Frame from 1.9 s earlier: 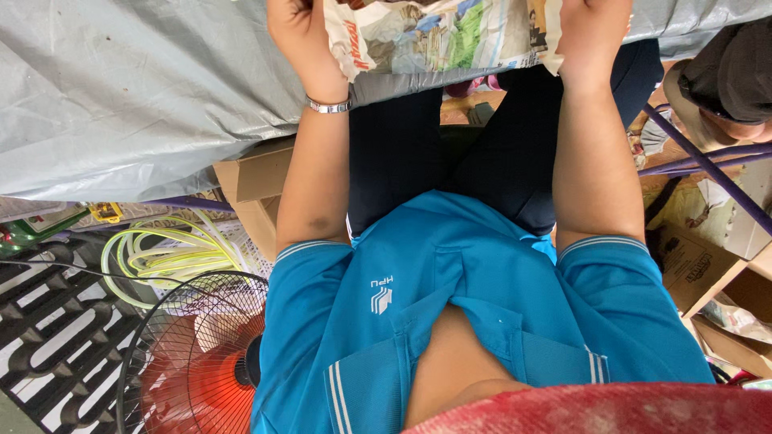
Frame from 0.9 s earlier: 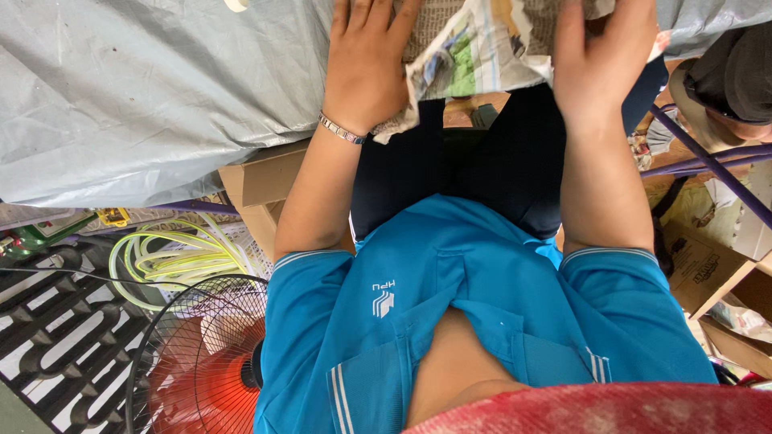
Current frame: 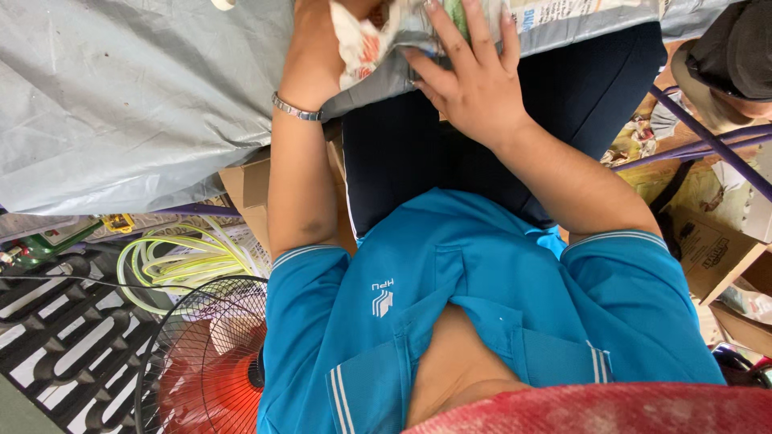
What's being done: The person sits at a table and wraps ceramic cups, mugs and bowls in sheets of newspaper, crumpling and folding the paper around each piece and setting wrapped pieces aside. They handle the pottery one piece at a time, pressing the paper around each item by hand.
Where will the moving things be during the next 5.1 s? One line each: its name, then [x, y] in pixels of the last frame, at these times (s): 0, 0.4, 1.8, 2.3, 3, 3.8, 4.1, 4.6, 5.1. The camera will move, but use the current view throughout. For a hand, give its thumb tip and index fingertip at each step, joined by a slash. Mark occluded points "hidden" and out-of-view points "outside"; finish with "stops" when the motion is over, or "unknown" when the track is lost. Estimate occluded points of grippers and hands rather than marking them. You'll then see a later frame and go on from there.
newspaper sheet with blue and green pictures: [416, 27] [396, 20] [450, 47] [447, 66] [457, 59] [462, 37] [479, 19] [436, 20] [454, 25]
left hand: [377, 54]/[375, 27] outside [386, 101]/[402, 59] [352, 118]/[365, 98] [345, 97]/[351, 85] [342, 21]/[336, 29] [344, 0]/[330, 22] outside [446, 2]/outside
right hand: [434, 85]/[421, 53] [423, 63]/[412, 7] [582, 42]/[568, 29] [575, 77]/[557, 55] [566, 91]/[568, 38] [594, 41]/outside [488, 155]/[557, 120] [451, 53]/outside [465, 81]/[471, 15]

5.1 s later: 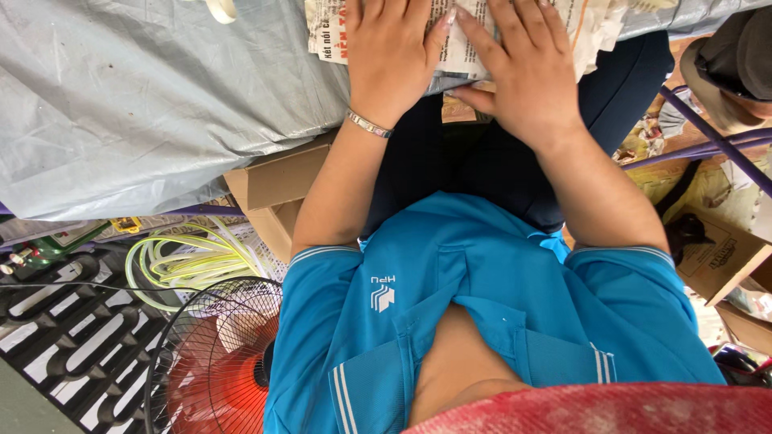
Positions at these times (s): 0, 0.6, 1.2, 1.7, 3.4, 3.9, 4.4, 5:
newspaper sheet with blue and green pictures: [456, 36] [483, 45] [506, 68] [445, 96] [410, 42] [416, 34] [414, 46] [416, 33]
left hand: [448, 14]/outside [451, 26]/outside [449, 80]/[472, 40] [412, 57]/[440, 57] [390, 34]/[386, 2] [425, 59]/[403, 1] [409, 82]/[411, 43] [396, 32]/[371, 29]
right hand: [468, 91]/[473, 26] [549, 63]/[563, 8] [618, 77]/[657, 40] [498, 103]/[450, 104] unknown

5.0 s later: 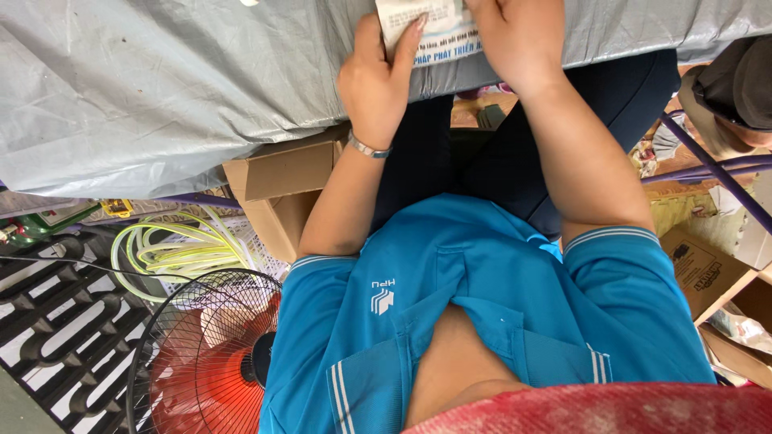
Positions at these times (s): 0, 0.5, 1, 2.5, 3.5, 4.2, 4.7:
left hand: [418, 29]/[393, 24] [415, 29]/outside [437, 62]/outside outside outside outside outside
right hand: outside/[480, 4] [434, 45]/outside [432, 90]/[443, 4] unknown

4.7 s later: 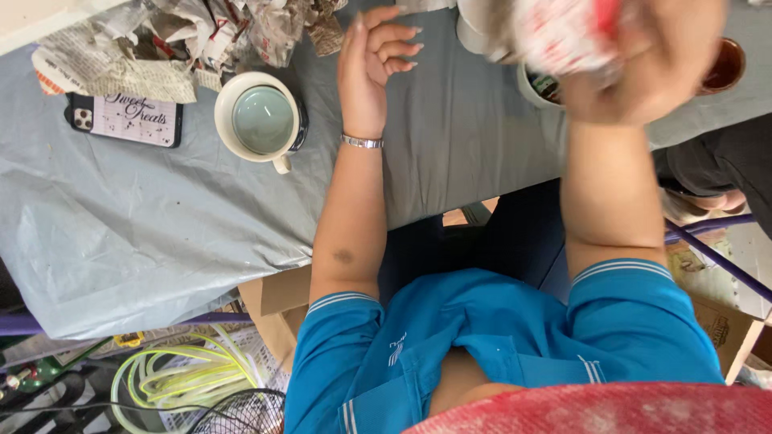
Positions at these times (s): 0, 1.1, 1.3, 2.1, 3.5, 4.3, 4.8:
newspaper sheet with red print: hidden [383, 63] [394, 61] [442, 66] [400, 77] [452, 37] [462, 103]
blue and white ceramic dish: hidden hidden hidden hidden [351, 54] [447, 104] hidden
left hand: [351, 15]/outside [343, 59]/[348, 41] [355, 64]/[330, 40] [404, 62]/[379, 29] [326, 84]/[322, 63] [376, 104]/[399, 78] [442, 84]/[442, 47]

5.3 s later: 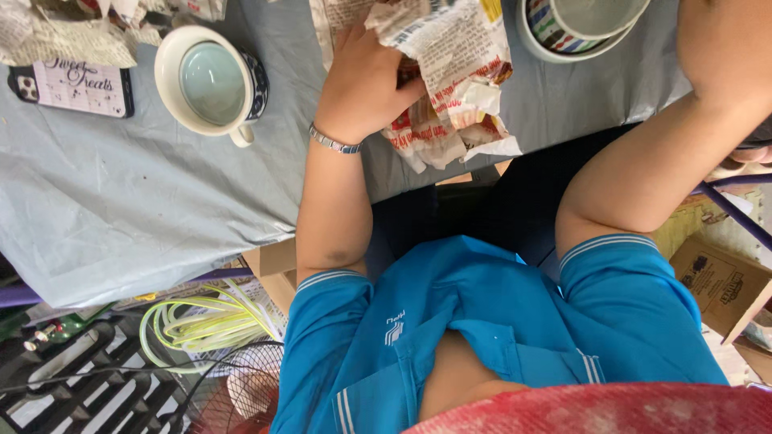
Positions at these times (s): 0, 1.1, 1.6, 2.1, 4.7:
newspaper sheet with red print: [444, 78] [426, 178] [432, 186] [415, 178] [372, 152]
left hand: [428, 78]/[421, 9] [392, 195]/[374, 154] [411, 173]/[392, 140] [398, 200]/[382, 186] [391, 159]/[357, 122]
right hand: [707, 3]/[707, 10] [536, 114]/[541, 115] [463, 238]/[451, 203] [482, 191]/[476, 181] unknown

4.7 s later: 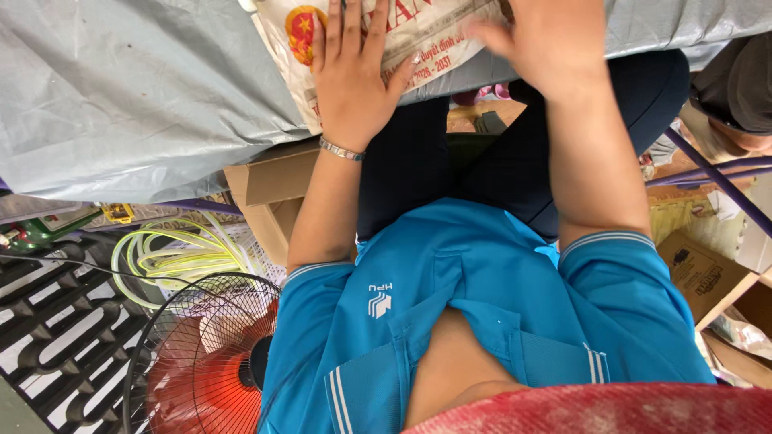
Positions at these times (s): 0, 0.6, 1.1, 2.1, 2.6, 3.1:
newspaper sheet with red print: [392, 42] [399, 50] [392, 48] [468, 79] [419, 65] [421, 61]
left hand: [412, 56]/outside [412, 58]/[382, 3] [413, 56]/[382, 1] [461, 84]/[462, 32] [425, 42]/[437, 14] [363, 56]/[348, 22]

